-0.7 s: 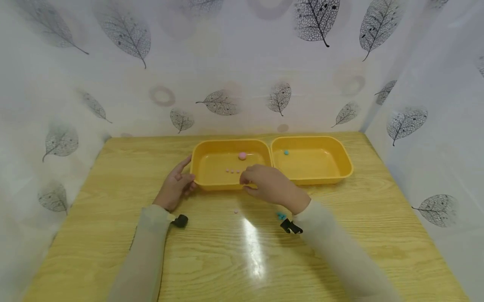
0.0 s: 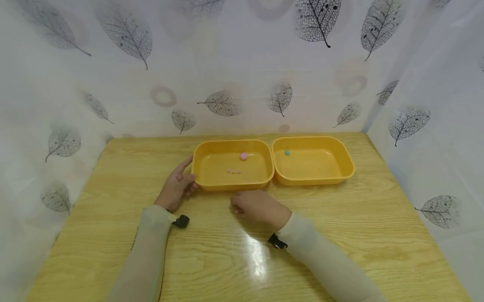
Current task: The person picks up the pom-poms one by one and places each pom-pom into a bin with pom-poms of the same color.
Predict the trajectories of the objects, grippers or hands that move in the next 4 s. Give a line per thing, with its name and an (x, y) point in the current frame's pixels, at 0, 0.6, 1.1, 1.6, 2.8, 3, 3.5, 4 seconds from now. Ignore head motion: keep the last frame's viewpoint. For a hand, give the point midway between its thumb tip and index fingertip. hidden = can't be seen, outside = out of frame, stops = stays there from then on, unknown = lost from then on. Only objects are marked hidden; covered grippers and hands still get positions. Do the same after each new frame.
small pink pom-pom: hidden hidden (235, 211) (248, 184) (265, 172) stops
right hand: (239, 210) (239, 211) (238, 210) (249, 187) (267, 173) stops

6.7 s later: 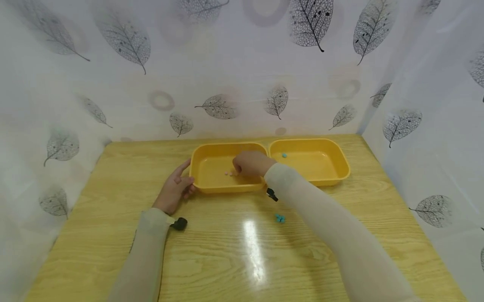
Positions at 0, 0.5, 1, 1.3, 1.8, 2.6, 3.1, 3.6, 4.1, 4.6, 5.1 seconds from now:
yellow plastic bin: (230, 168) (230, 168) (230, 168) (230, 168) (230, 168) (230, 168) (230, 167) (227, 166) (208, 167) (201, 166) (201, 166)
left hand: (192, 169) (192, 168) (192, 169) (192, 169) (192, 169) (192, 169) (192, 168) (189, 166) (168, 167) (153, 170) (217, 190)
right hand: (239, 172) (239, 172) (262, 160) (278, 166) (279, 175) (282, 179) stops

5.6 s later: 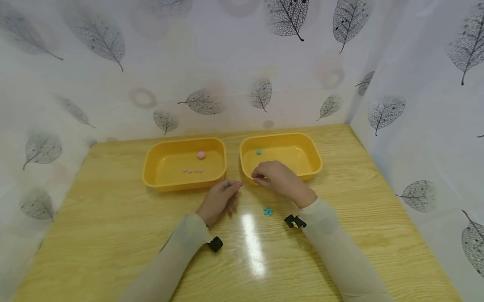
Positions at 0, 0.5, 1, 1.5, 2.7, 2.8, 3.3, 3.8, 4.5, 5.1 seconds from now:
small blue pom-pom: hidden hidden (270, 209) hidden hidden hidden hidden hidden (255, 199) (263, 168)
right hand: (252, 180) (248, 183) (268, 205) (265, 212) (260, 208) (259, 208) (262, 208) (259, 208) (255, 205) (261, 169)

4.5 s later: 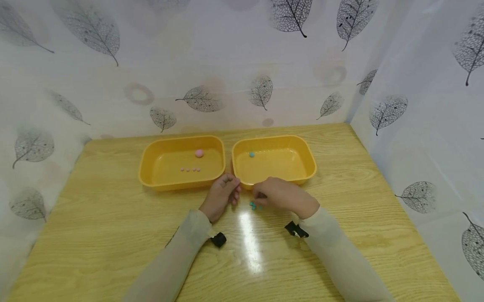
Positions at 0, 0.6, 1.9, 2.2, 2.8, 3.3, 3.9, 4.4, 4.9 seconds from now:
small blue pom-pom: (255, 200) (264, 168) (267, 165) (267, 161) (259, 143) (256, 155) (259, 160) (261, 164) (261, 164)
right hand: (255, 205) (262, 169) (266, 166) (268, 163) (259, 143) (262, 151) (265, 162) (261, 160) (268, 179)

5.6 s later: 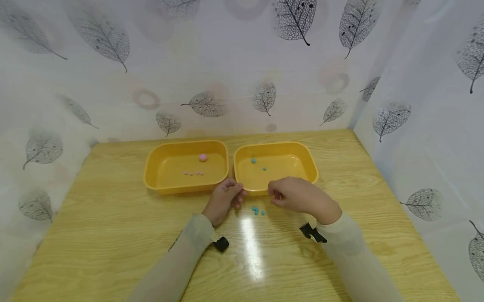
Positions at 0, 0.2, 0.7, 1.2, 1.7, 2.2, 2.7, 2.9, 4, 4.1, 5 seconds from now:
small blue pom-pom: (262, 212) (262, 212) (262, 212) hidden hidden hidden hidden (262, 213) (278, 169) stops
right hand: (272, 200) (270, 202) (267, 212) (263, 214) (266, 215) (267, 214) (266, 216) (264, 217) (279, 170) stops

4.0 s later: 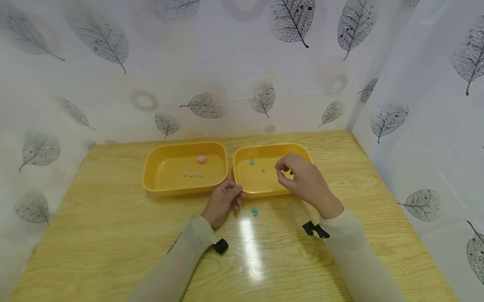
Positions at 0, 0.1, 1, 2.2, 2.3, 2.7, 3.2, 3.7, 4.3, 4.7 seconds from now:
small blue pom-pom: (277, 170) (277, 171) (275, 173) (267, 153) (265, 157) (266, 163) (267, 171) stops
right hand: (278, 172) (277, 172) (276, 174) (272, 153) (271, 155) (270, 164) (267, 166) (264, 168) (257, 189) (256, 205)

